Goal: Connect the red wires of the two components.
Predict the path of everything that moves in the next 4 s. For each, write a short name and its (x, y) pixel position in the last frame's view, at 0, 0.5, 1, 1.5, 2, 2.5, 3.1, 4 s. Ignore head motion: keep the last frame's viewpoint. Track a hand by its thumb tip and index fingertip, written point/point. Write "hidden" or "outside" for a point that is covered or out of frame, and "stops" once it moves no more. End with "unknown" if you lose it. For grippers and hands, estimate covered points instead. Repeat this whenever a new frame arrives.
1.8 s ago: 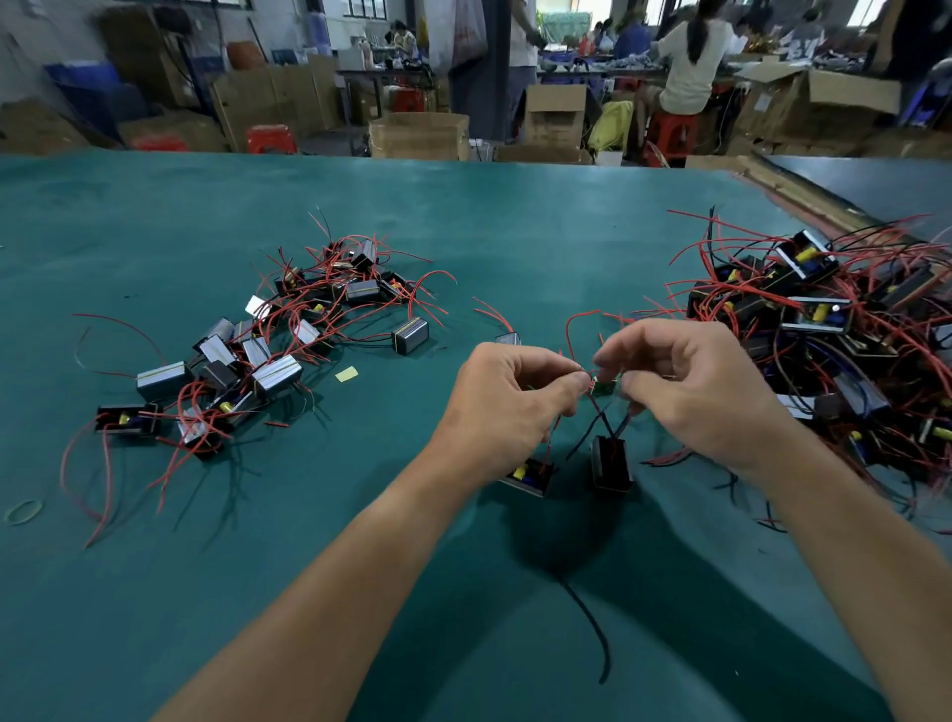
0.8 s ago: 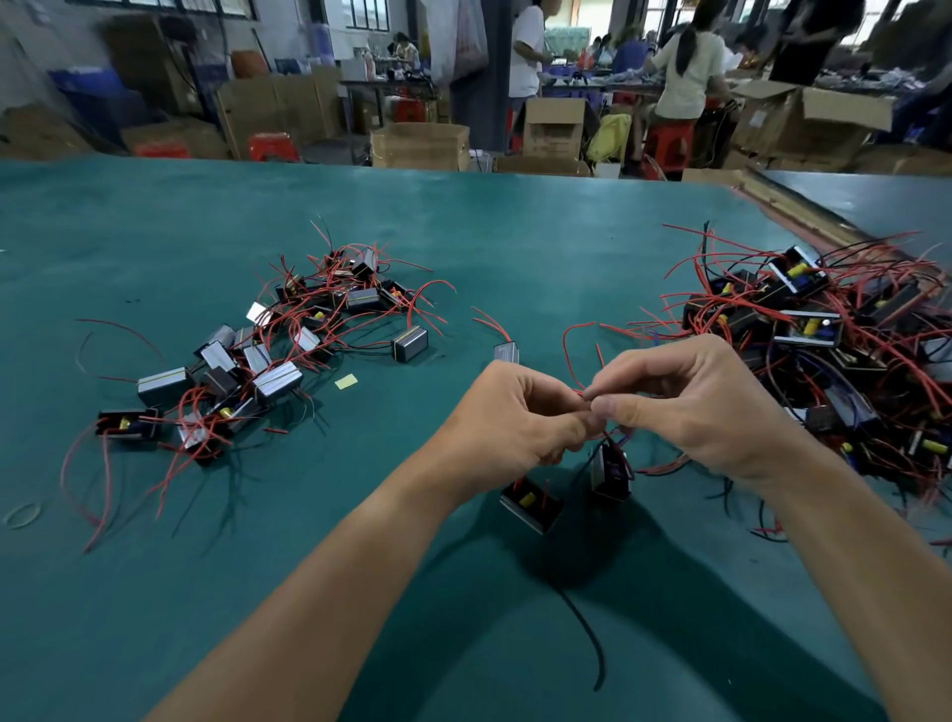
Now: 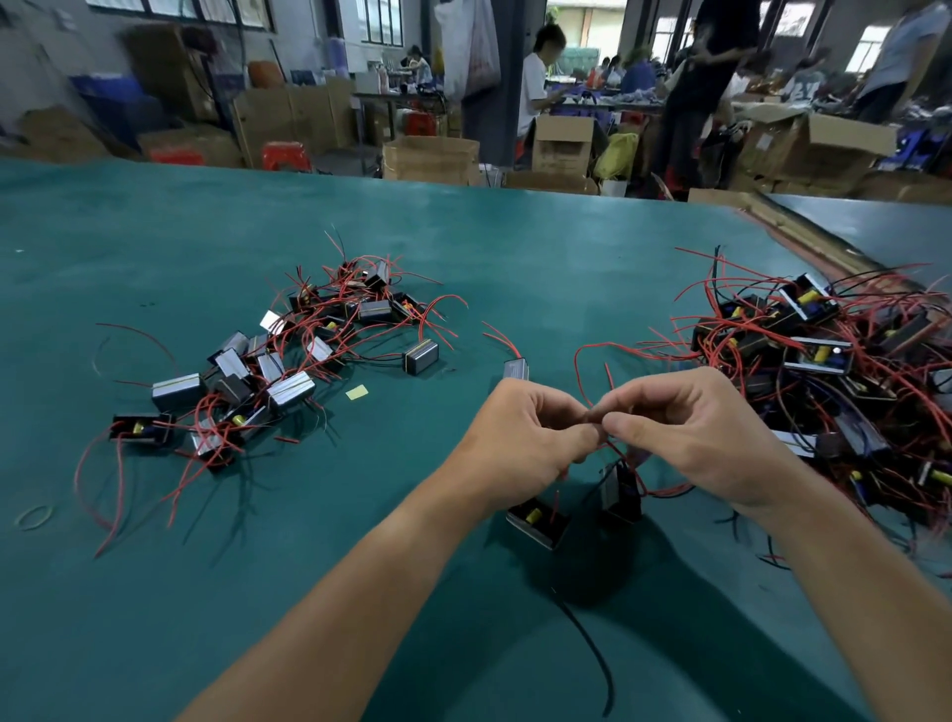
left hand: (594, 432)/(596, 445) (612, 439)/(608, 459) (618, 444)/(606, 458) (617, 442)/(610, 450) (602, 453)/(609, 460) (608, 430)/(601, 437) (589, 425)/(595, 426) (596, 430)/(603, 437)
right hand: (597, 421)/(589, 421) (607, 426)/(593, 425) (602, 441)/(612, 455) (605, 438)/(613, 453) (599, 443)/(617, 463) (597, 426)/(602, 444) (590, 427)/(595, 409) (595, 425)/(605, 430)

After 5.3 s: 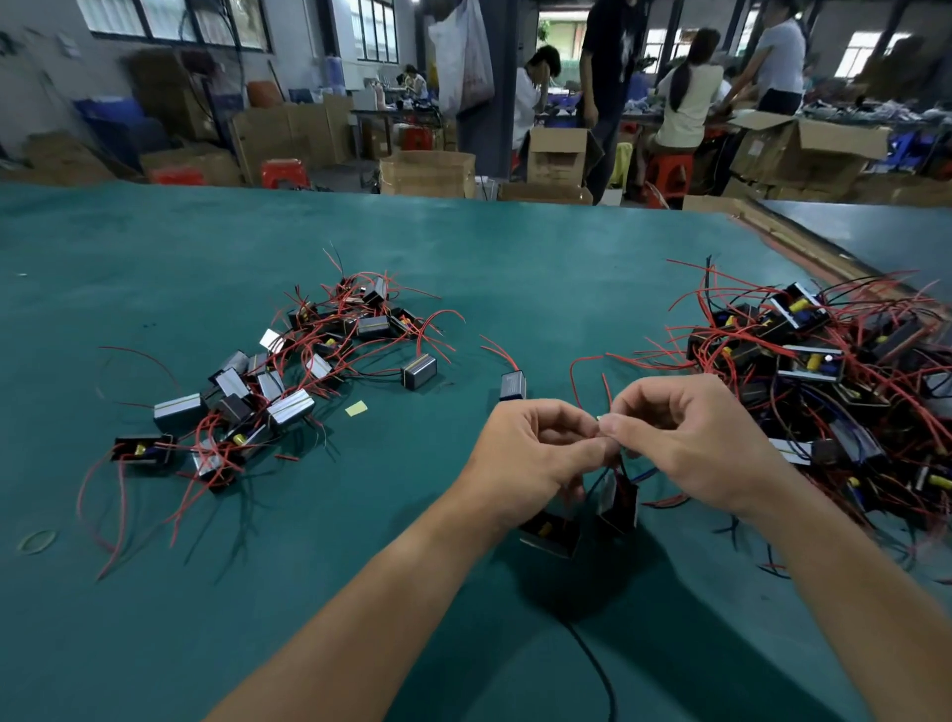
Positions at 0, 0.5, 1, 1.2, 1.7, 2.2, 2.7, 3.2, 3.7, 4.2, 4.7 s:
small black box component with red and black wires: (550, 533) (545, 534) (536, 542) (535, 538) (530, 528) (526, 529) (528, 532) stops
small black box component with red and black wires: (617, 502) (614, 501) (615, 520) (621, 530) stops
left hand: (613, 446)/(605, 444) (595, 434)/(604, 442) (603, 459)/(602, 473) (599, 451)/(600, 463) (588, 433)/(592, 448) (584, 435)/(591, 449) (591, 443)/(596, 458) (613, 454)/(606, 464) (593, 438)/(600, 450) (607, 446)/(609, 461) (602, 442)/(604, 459)
right hand: (596, 420)/(613, 438) (599, 438)/(601, 439) (601, 448)/(592, 444) (601, 447)/(601, 453) (598, 449)/(597, 432) (596, 451)/(591, 436) (595, 454)/(596, 445) (607, 451)/(613, 474) (599, 449)/(605, 449) (595, 431)/(610, 453) (592, 465)/(607, 455)

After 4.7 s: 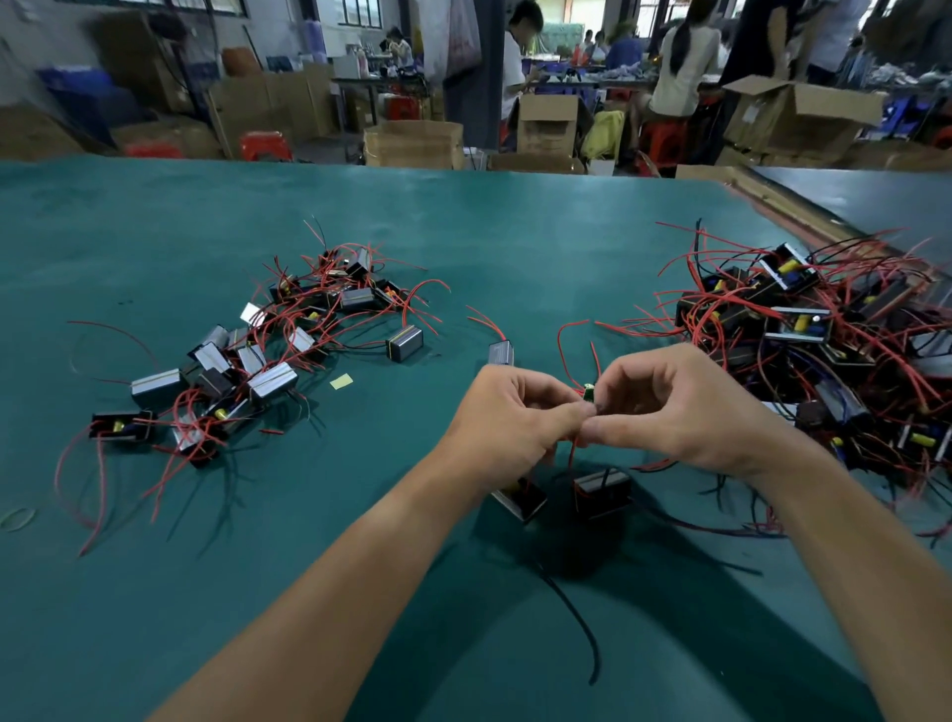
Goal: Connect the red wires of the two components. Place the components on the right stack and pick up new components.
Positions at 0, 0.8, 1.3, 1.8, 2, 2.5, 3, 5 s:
small black box component with red and black wires: (519, 499) (529, 505) (521, 498) (524, 503) (525, 505) (538, 468) (549, 434) hidden
small black box component with red and black wires: (602, 493) (600, 493) (599, 492) (601, 493) (598, 492) (598, 425) (589, 438) hidden
left hand: (588, 407)/(589, 423) (585, 410)/(590, 424) (567, 400)/(571, 412) (590, 408)/(589, 417) (582, 406)/(580, 417) (571, 392)/(564, 382) (547, 397)/(551, 393) unknown
right hand: (577, 428)/(592, 419) (579, 393)/(596, 420) (575, 398)/(580, 400) (580, 416)/(589, 432) (577, 414)/(585, 426) (618, 345)/(616, 349) (570, 457)/(545, 392) (332, 349)/(309, 343)

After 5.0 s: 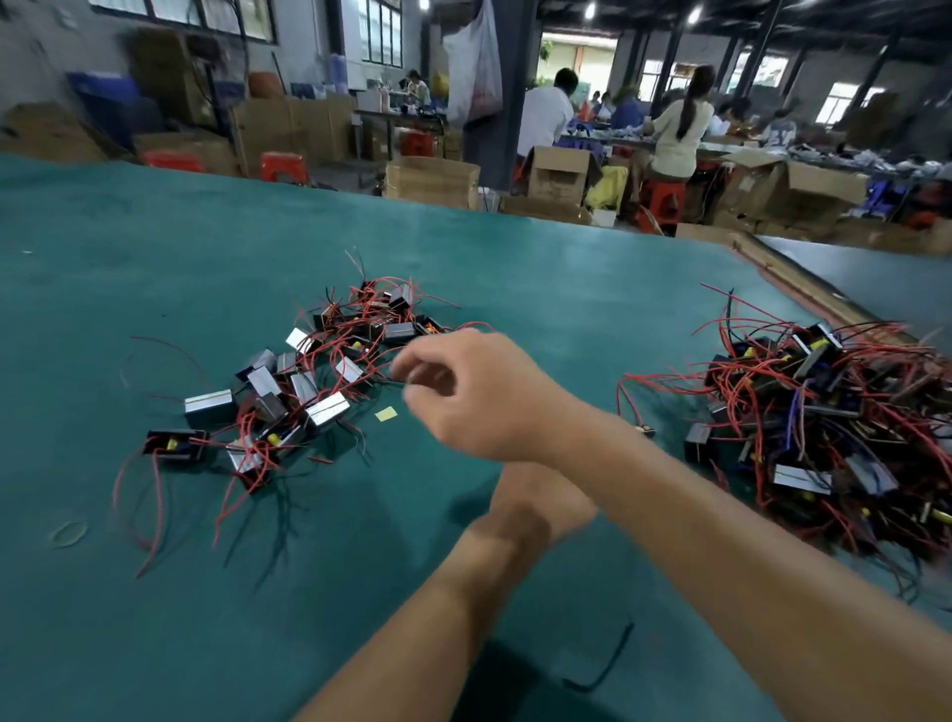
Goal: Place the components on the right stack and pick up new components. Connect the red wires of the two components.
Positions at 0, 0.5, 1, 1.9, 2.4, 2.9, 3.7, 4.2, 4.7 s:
small black and silver component with red wires: (283, 439) (304, 455) (467, 382) (546, 451) (562, 449) hidden hidden hidden hidden
small black and silver component with red wires: (327, 409) (362, 407) (565, 283) (710, 426) (735, 411) (644, 521) (663, 512) (656, 505) (652, 517)
right hand: (413, 390)/(389, 382) (353, 414)/(348, 409) (536, 281)/(529, 268) (705, 379)/(682, 394) (680, 396)/(702, 353) (613, 492)/(609, 470) (632, 455)/(642, 465) (643, 451)/(644, 445) (621, 449)/(621, 451)

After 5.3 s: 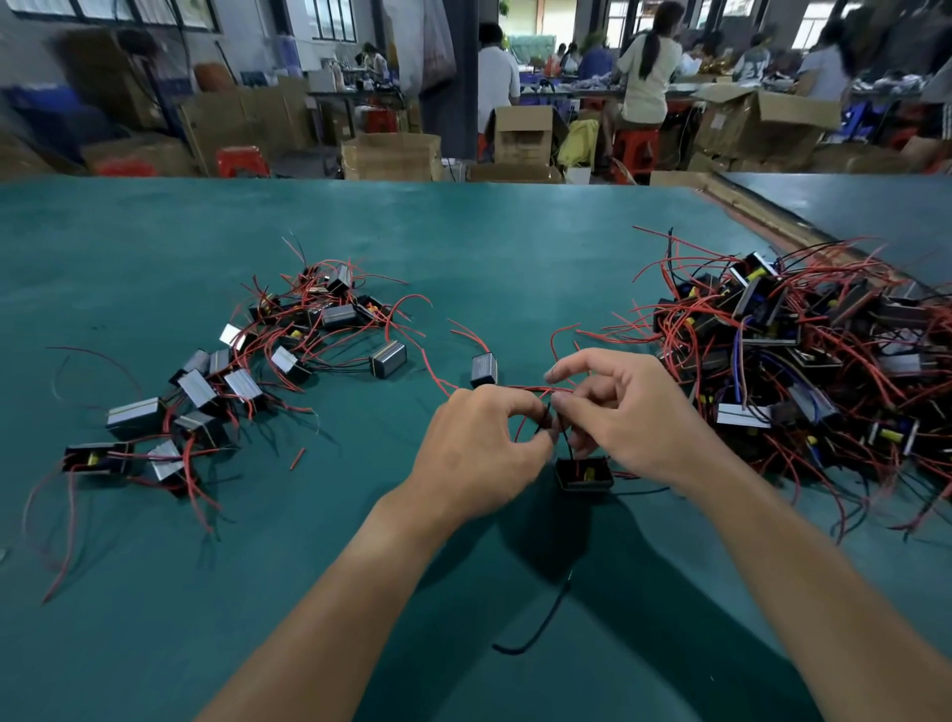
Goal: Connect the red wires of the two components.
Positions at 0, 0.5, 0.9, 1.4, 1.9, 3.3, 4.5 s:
small black and silver component with red wires: (583, 475) (569, 494) (569, 493) (564, 489) (554, 481) (546, 501) (537, 505)
left hand: (552, 427)/(555, 423) (564, 436)/(542, 448) (559, 439)/(558, 451) (553, 416)/(555, 418) (552, 400)/(563, 406) (561, 420)/(559, 427) (552, 422)/(548, 432)
right hand: (555, 393)/(549, 387) (552, 395)/(552, 398) (566, 384)/(565, 400) (561, 389)/(560, 399) (557, 389)/(555, 391) (564, 404)/(559, 394) (554, 414)/(558, 423)

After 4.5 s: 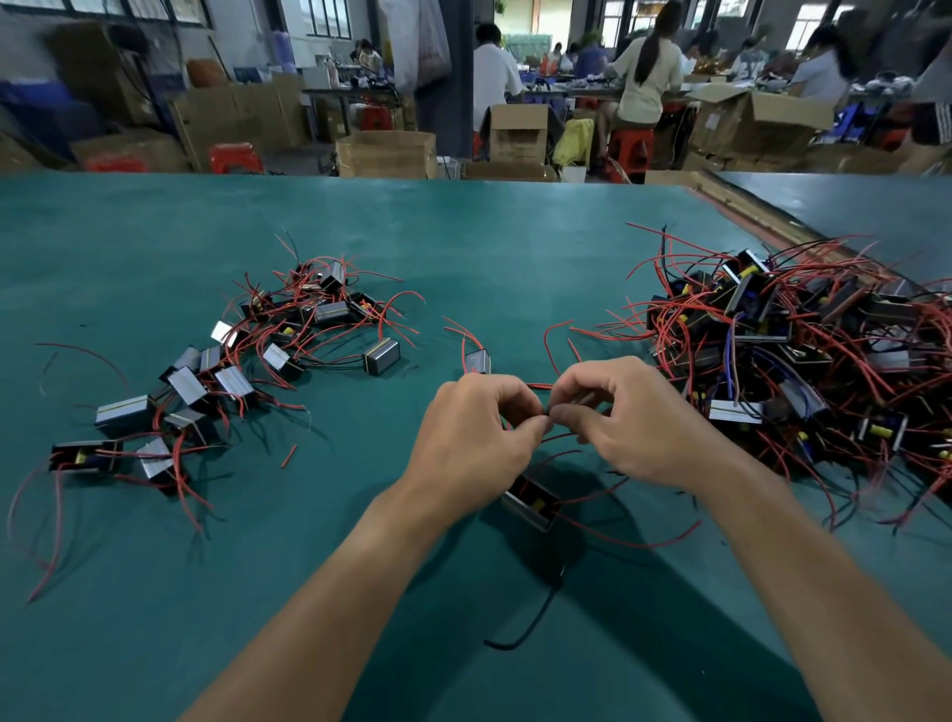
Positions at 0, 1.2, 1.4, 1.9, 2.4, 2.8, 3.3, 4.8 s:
small black and silver component with red wires: (531, 502) (543, 500) (543, 500) (546, 501) (543, 505) (534, 504) (531, 504) (551, 483)
left hand: (546, 419)/(542, 428) (542, 424)/(538, 454) (543, 417)/(545, 430) (549, 408)/(557, 427) (549, 413)/(559, 428) (547, 415)/(556, 433) (542, 420)/(552, 438) (518, 395)/(526, 393)
right hand: (548, 411)/(552, 420) (557, 420)/(540, 413) (559, 424)/(538, 410) (544, 408)/(545, 410) (548, 398)/(558, 399) (556, 412)/(555, 417) (550, 413)/(551, 425) (565, 381)/(580, 416)

